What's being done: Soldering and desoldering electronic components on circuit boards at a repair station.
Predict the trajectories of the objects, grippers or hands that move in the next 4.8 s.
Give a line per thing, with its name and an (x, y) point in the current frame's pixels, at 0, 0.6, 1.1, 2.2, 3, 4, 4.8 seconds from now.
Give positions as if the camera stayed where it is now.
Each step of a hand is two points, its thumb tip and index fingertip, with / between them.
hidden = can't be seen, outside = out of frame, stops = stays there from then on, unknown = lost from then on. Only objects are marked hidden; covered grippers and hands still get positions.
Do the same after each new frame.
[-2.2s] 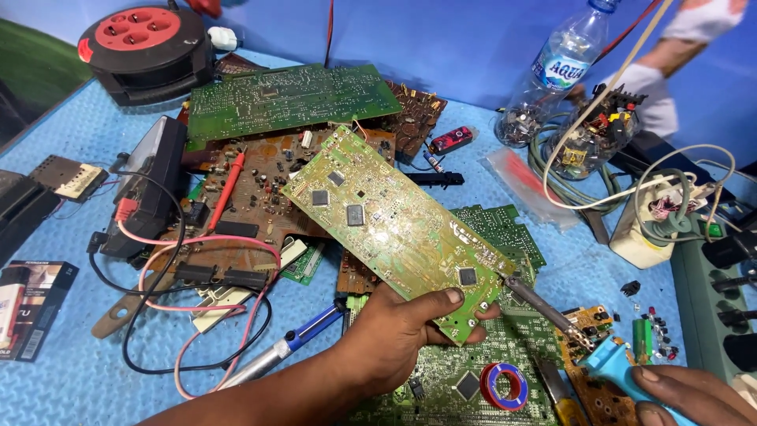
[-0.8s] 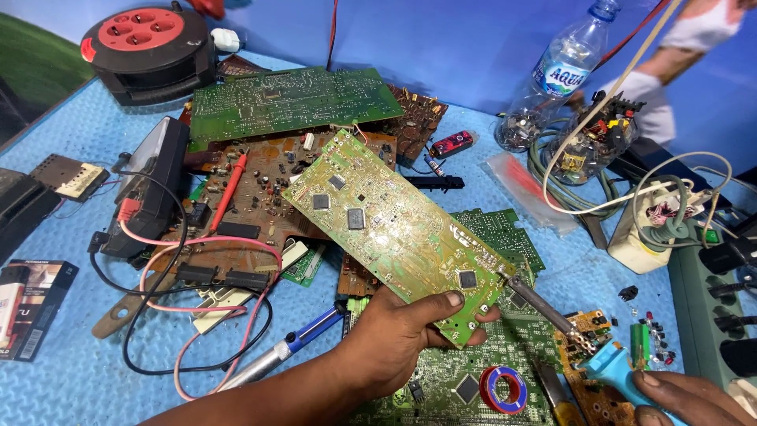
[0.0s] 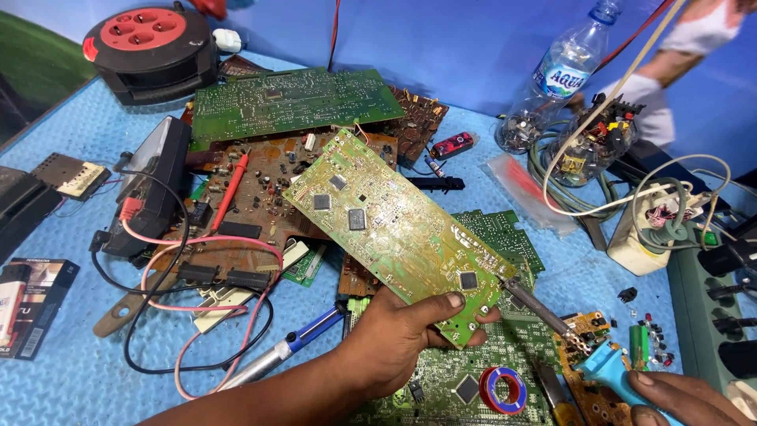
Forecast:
yellow-green circuit board with black chips: (397, 235) (396, 235) (398, 235) (399, 237) (398, 254) outside outside
soldering iron with light blue handle: (602, 362) (603, 361) (651, 349) (644, 347) (679, 355) (607, 391) (607, 393)
left hand: (463, 297)/(466, 292) (463, 296)/(466, 289) (463, 297)/(469, 290) (467, 303)/(475, 302) (472, 337)/(478, 336) outside/(537, 412) outside/(556, 414)
right hand: outside/(630, 370) outside/(630, 368) (693, 399)/(692, 361) (678, 407)/(674, 354) (722, 415)/(713, 361) outside/(626, 420) outside/(621, 419)

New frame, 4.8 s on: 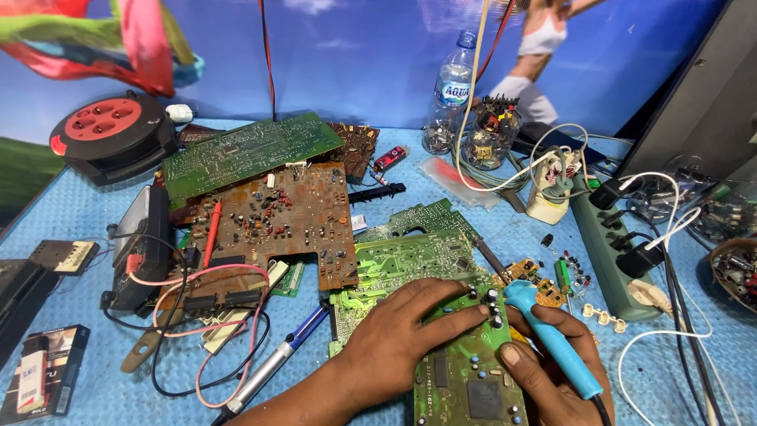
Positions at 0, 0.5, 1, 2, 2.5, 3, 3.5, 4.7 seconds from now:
yellow-green circuit board with black chips: (466, 367) (467, 364) (466, 365) (463, 362) (384, 314) (393, 262) (401, 262) (365, 232)
soldering iron with light blue handle: (520, 295) (516, 293) (518, 293) (516, 292) (523, 277) (524, 280) (520, 281) hidden
left hand: (460, 353)/(480, 310) (463, 354)/(478, 307) (469, 356)/(479, 299) (457, 350)/(476, 299) (451, 342)/(472, 337) (453, 340)/(475, 327) (448, 335)/(459, 305) (423, 303)/(421, 277)
right hand: (508, 348)/(535, 311) (515, 340)/(529, 306) (507, 347)/(530, 311) (515, 341)/(530, 309) (508, 330)/(529, 305) (504, 331)/(530, 310) (500, 330)/(523, 309) unknown

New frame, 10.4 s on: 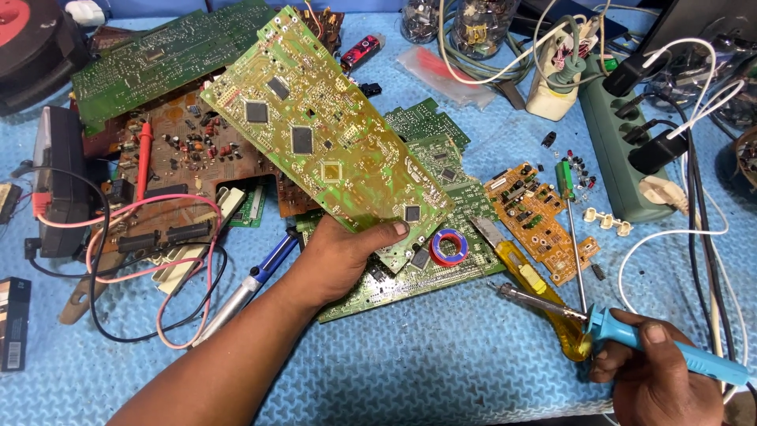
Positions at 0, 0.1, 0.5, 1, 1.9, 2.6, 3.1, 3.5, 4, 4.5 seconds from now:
soldering iron with light blue handle: (602, 324) (602, 325) (600, 326) (604, 326) (599, 326) (605, 340) (593, 337) (589, 336) (628, 330) (622, 319)
right hand: (651, 323)/(618, 312) (652, 325)/(619, 313) (647, 324)/(618, 312) (652, 325)/(621, 314) (647, 320)/(617, 312) (646, 341)/(627, 326) (629, 340)/(619, 326) (626, 338)/(614, 326) (681, 331)/(644, 317) (672, 321)/(645, 305)

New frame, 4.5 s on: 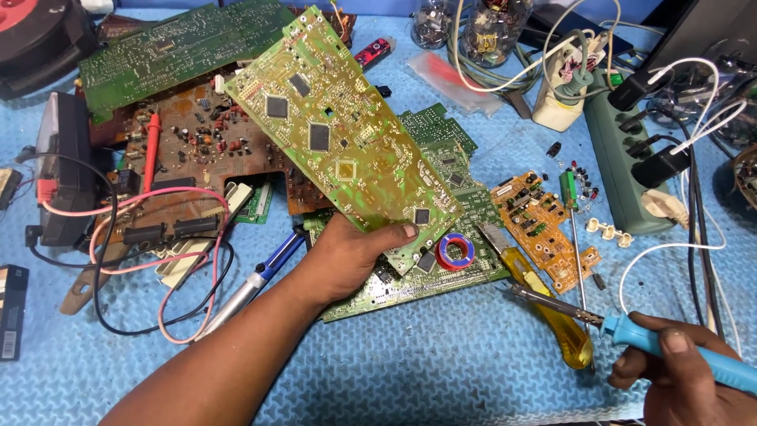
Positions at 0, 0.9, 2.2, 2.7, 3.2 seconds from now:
yellow-green circuit board with black chips: (343, 140) (379, 169) (357, 148) stops
soldering iron with light blue handle: (620, 328) (623, 329) (588, 311) (580, 307) (583, 300)
left hand: (412, 232)/(417, 209) (443, 246)/(446, 210) (425, 242)/(429, 215) stops
right hand: (669, 331)/(642, 315) (672, 334)/(645, 316) (626, 322)/(613, 297) (616, 316)/(604, 295) (617, 304)/(602, 284)

